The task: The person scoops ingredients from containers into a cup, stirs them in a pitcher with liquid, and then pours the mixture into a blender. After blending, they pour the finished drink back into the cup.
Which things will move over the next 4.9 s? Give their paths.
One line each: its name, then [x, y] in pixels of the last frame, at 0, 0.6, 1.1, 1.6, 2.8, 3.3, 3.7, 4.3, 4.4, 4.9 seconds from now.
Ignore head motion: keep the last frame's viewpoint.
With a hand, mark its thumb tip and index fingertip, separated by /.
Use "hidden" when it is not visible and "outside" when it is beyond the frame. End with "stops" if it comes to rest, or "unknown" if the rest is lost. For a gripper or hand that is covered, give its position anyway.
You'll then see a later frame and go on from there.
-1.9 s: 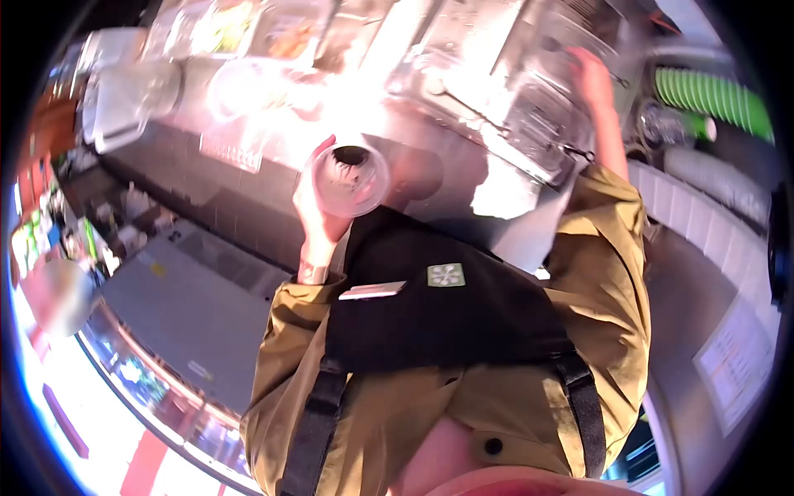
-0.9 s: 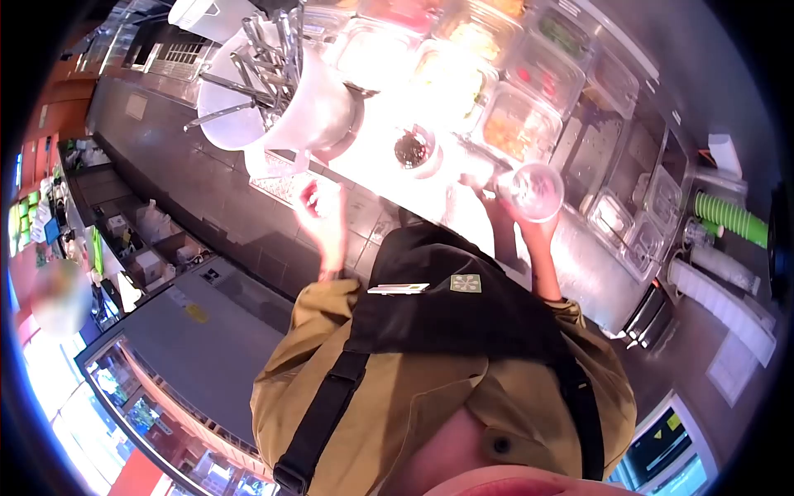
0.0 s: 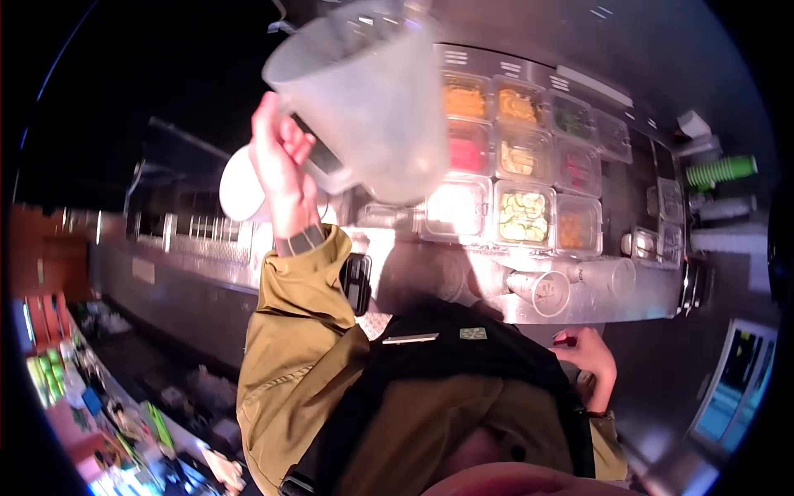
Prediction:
translucent utensil pitcher: [366, 105] [309, 53] [322, 67] [323, 63] [309, 57] [312, 64] [312, 64] [312, 64] [312, 64] [305, 55]
shiny metal ladle: hidden [324, 27] [317, 64] [319, 64] [292, 18] [455, 28] [557, 65] [504, 90] [491, 89] [452, 87]
clear lid of orange topping container: [464, 98] [464, 98] [464, 98] [464, 98] [464, 98] [464, 98] [463, 94] [462, 78] [463, 84] [440, 87]
left hand: [268, 96]/[283, 121] [303, 71]/[316, 85] [328, 100]/[337, 105] [328, 96]/[336, 103] [313, 63]/[322, 79] [381, 87]/[376, 89] [464, 91]/[465, 88] [461, 87]/[465, 77] [464, 94]/[467, 85] [326, 53]/[303, 64]
right hand: [551, 351]/[561, 341] [419, 20]/[423, 5] [329, 31]/[325, 25] [320, 33]/[322, 28] outside outside [610, 95]/[606, 94] [547, 84]/[544, 85] [531, 77]/[529, 77] [333, 15]/[333, 12]

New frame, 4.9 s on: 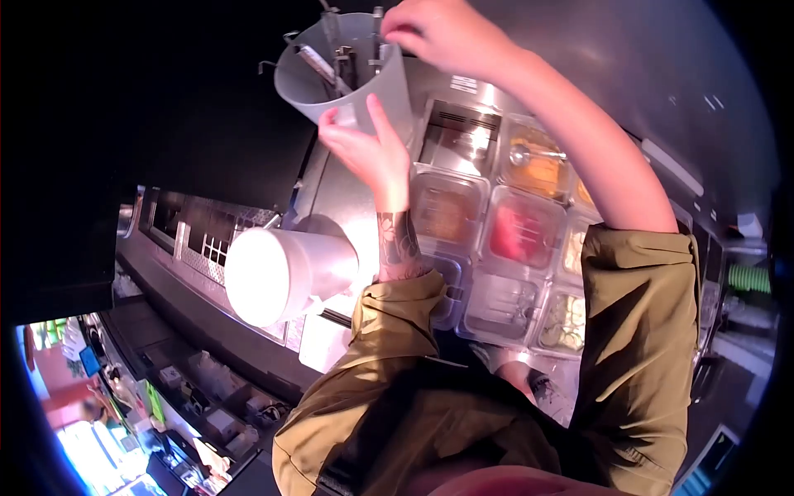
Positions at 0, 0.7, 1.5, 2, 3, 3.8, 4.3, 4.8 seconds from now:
translucent utensil pitcher: [347, 77] [362, 103] [370, 110] [386, 93] [351, 78] [363, 111] [354, 74] [355, 92]
left hand: [376, 103]/[340, 113] [394, 166]/[363, 170] [388, 176]/[358, 179] [387, 162]/[361, 159] [361, 104]/[339, 87] [386, 175]/[376, 161] [357, 124]/[347, 108] [447, 156]/[440, 144]
right hand: [395, 42]/[395, 36] [375, 85]/[375, 83] [361, 47]/[350, 41] [400, 70]/[391, 52] [406, 37]/[376, 36] [345, 119]/[348, 108] [390, 75]/[371, 62] [697, 197]/[698, 190]

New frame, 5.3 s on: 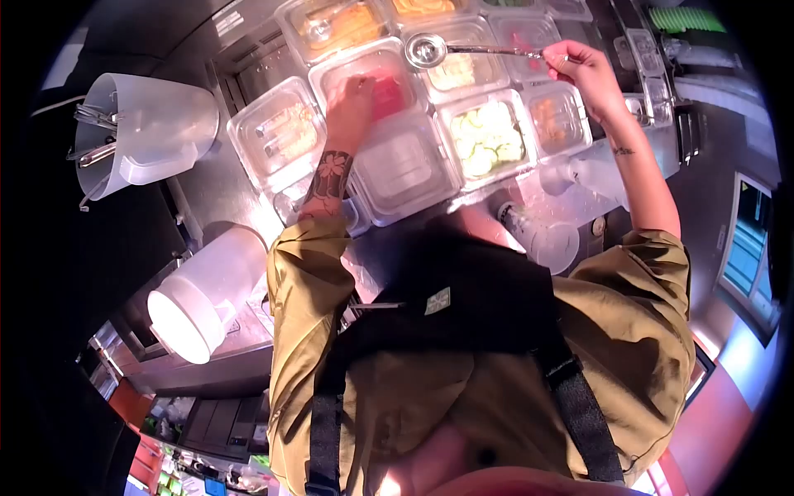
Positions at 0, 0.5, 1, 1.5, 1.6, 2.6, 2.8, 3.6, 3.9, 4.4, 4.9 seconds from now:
dark-handled metal ladle: [478, 51] [495, 138] [444, 138] hidden hidden hidden hidden [428, 140] stops
clear lid of pale topping container: [404, 166] [403, 174] [391, 175] [406, 164] [403, 163] stops
black long-handled measuring spoon: hidden hidden hidden hidden hidden hidden hidden [102, 135] [160, 91] [317, 33] [466, 31]
left hand: [373, 96]/[373, 83] [407, 186]/[405, 166] [399, 189]/[398, 170] [402, 176]/[403, 163] [400, 177]/[402, 165] [395, 181]/[391, 166] [206, 185]/[187, 195] [148, 183]/[167, 172] [138, 181]/[165, 172] [155, 192]/[160, 199] [361, 98]/[359, 84]
right hand: [547, 54]/[542, 55] [552, 119]/[552, 125] [480, 113]/[480, 115] [234, 58]/[237, 48] [135, 91]/[139, 78] [121, 135]/[123, 127] [128, 124]/[131, 116] [74, 141]/[77, 132] [55, 110]/[70, 107] unknown

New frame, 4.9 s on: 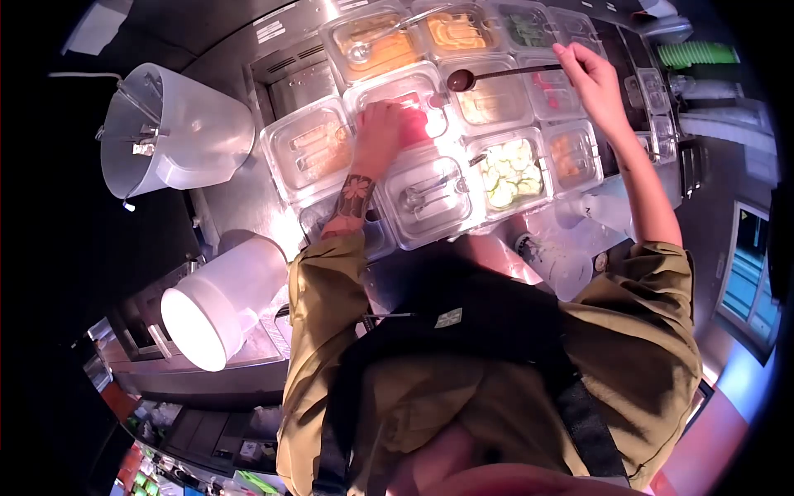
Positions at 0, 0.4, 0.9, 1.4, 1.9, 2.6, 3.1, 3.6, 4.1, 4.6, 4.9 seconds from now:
translucent utensil pitcher: [174, 131] [174, 131] [161, 126] [202, 149] [195, 152] [183, 145] [195, 153] [204, 159] [250, 138] [258, 144] [260, 139]
black long-handled measuring spoon: [509, 72] [447, 94] [435, 110] stops
perforated ladle with textured handle: hidden hidden hidden hidden hidden [131, 148] [125, 163] hidden hidden hidden hidden
left hand: [399, 124]/[398, 110] [402, 124]/[398, 111] [181, 161]/[195, 162] [242, 197]/[248, 193] [227, 210]/[234, 198] [218, 201]/[232, 198] [233, 210]/[245, 203] [247, 220]/[262, 207] [300, 202]/[289, 191] [306, 199]/[296, 189] [306, 205]/[297, 196]
right hand: [556, 48]/[567, 73] [471, 82]/[463, 68] [118, 90]/[121, 88] [141, 173]/[147, 151] [171, 130]/[168, 121] [135, 128]/[126, 127] [125, 148]/[113, 149] [214, 197]/[211, 180] [219, 210]/[206, 195] [247, 221]/[227, 211] [235, 217]/[229, 206]

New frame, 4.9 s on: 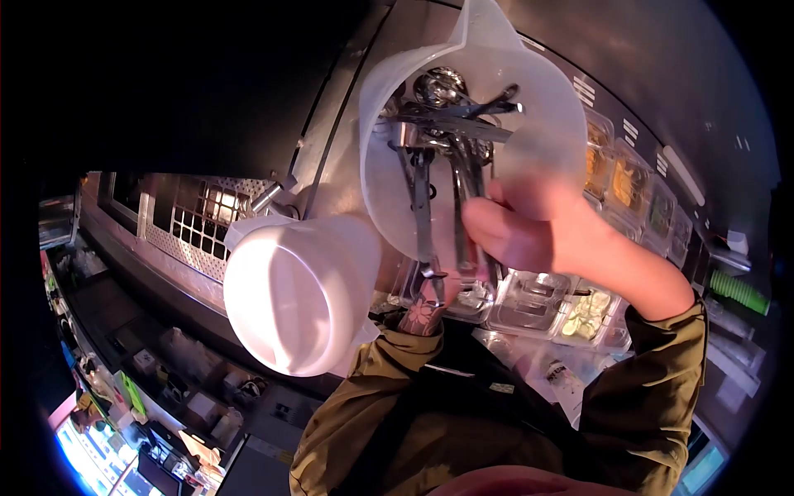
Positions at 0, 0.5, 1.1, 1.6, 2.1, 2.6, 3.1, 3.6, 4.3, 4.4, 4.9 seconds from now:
translucent utensil pitcher: [471, 146] [480, 153] [464, 125] [459, 78] [413, 50] [409, 106] stops
perforated ladle with textured handle: hidden hidden [546, 82] [551, 40] [558, 64] [674, 434] outside [300, 299] [281, 314] [291, 311] [309, 309]
round white pitcher lid: [287, 299] [287, 299] [287, 299] [287, 299] [287, 299] [306, 301] [162, 361] [216, 341] [233, 322] [233, 325] [328, 356]
left hand: [478, 249]/[468, 230] [487, 246]/[476, 227] [483, 250]/[470, 239] [491, 210]/[475, 195] [465, 118]/[464, 132] [341, 410]/[285, 394] [173, 464]/[155, 423] [189, 406]/[191, 361] [200, 371]/[205, 333] [201, 376]/[207, 337] [276, 361]/[290, 347]
right hand: [488, 239]/[498, 226] [527, 222]/[524, 218] [547, 62]/[543, 44] [554, 11]/[560, 12] [612, 172]/[592, 150] [681, 440]/[672, 421] outside/[397, 485] [314, 305]/[321, 298] [327, 340]/[313, 321] [345, 335]/[328, 317] [287, 290]/[294, 281]

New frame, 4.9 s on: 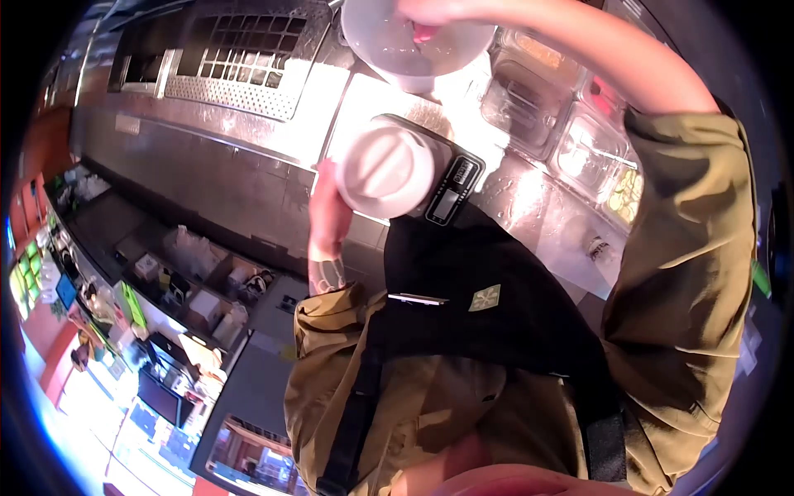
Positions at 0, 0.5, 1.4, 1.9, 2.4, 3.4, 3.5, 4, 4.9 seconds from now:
perforated ladle with textured handle: [419, 43] [475, 82] [586, 198] hidden hidden [589, 431] [594, 431] [631, 414] [679, 384]
round white pitcher lid: [386, 169] [406, 158] stops
tall translucent drink pitcher: [417, 35] [417, 35] [588, 209] [579, 344] [571, 386] [579, 384] [584, 385] [629, 364] [650, 350]
left hand: [325, 163]/[342, 153] outside [554, 113]/[591, 115] [566, 382]/[574, 365] [535, 430]/[541, 425] [561, 428]/[561, 408] [570, 426]/[565, 411] [628, 395]/[615, 396] [644, 389]/[638, 389]
right hand: [407, 11]/[407, 15] [385, 20]/[394, 17] [580, 221]/[568, 214] [599, 376]/[593, 372] [577, 414]/[575, 410] [593, 445]/[590, 446] [598, 442]/[596, 444] [635, 380]/[633, 373] [693, 378]/[689, 377]

